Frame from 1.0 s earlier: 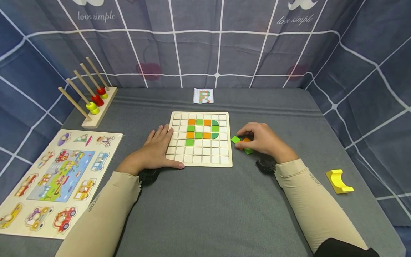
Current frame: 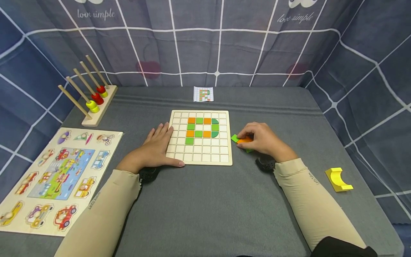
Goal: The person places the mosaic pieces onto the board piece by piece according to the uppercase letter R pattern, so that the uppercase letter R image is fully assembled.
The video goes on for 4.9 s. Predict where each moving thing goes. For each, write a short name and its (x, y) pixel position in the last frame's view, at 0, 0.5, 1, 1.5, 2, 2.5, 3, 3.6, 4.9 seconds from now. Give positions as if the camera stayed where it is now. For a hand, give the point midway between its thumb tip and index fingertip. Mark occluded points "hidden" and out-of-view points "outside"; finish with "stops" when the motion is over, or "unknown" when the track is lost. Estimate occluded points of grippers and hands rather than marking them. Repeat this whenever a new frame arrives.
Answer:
orange square mosaic tile: (243, 141) (242, 141) (243, 140) (243, 136) (231, 133) (212, 134) (200, 140) (189, 146) (189, 147)
right hand: (237, 142) (238, 141) (239, 139) (238, 135) (227, 133) (209, 135) (195, 141) (183, 149) (183, 149)

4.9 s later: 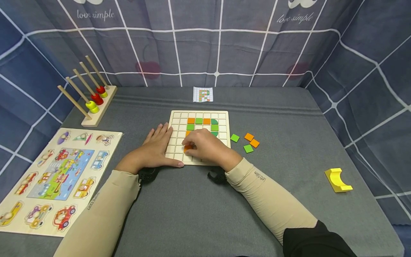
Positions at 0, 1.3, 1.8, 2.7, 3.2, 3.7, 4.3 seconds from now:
right hand: (182, 150) (216, 136) (232, 135) (233, 138) (233, 138) (234, 138) (229, 137)

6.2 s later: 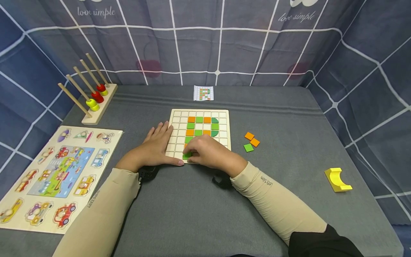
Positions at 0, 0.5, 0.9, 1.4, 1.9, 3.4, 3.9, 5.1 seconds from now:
orange square mosaic tile: (249, 136) (249, 136) (249, 136) (249, 136) (249, 136) (249, 136) (247, 134) (200, 138)
right hand: (185, 159) (185, 158) (192, 153) (214, 140) (237, 134) (247, 136) (245, 135) (197, 138)

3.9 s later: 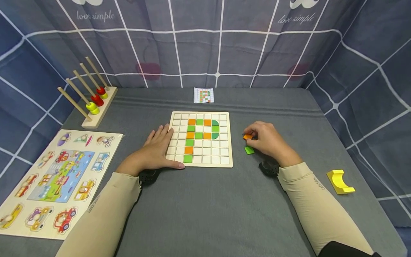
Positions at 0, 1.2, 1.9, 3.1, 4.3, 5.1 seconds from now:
orange square mosaic tile: (247, 136) (201, 140) stops
green square mosaic tile: (249, 150) (249, 150) (249, 150) (249, 150) (249, 149) (236, 146)
right hand: (245, 137) (197, 141) (196, 144) (244, 134) (248, 150) (234, 147)

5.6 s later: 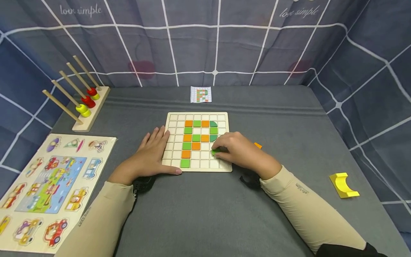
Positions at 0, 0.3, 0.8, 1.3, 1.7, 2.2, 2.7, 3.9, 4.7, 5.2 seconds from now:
green square mosaic tile: (215, 152) (207, 153) stops
orange square mosaic tile: (258, 146) (258, 146) (258, 146) (258, 146) (258, 146) (258, 146) (258, 146) (256, 147) (255, 148) (248, 149)
right hand: (212, 154) (204, 156) (200, 157) (200, 158) (206, 152) (225, 146) (244, 143) (252, 147) (251, 148) (244, 149)

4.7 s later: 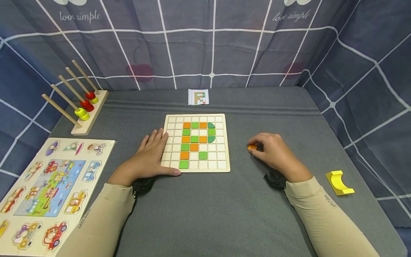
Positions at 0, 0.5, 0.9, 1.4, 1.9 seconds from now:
orange square mosaic tile: (252, 148) (246, 149) (235, 151) (218, 157) hidden
right hand: (248, 148) (242, 149) (230, 152) (214, 160) unknown

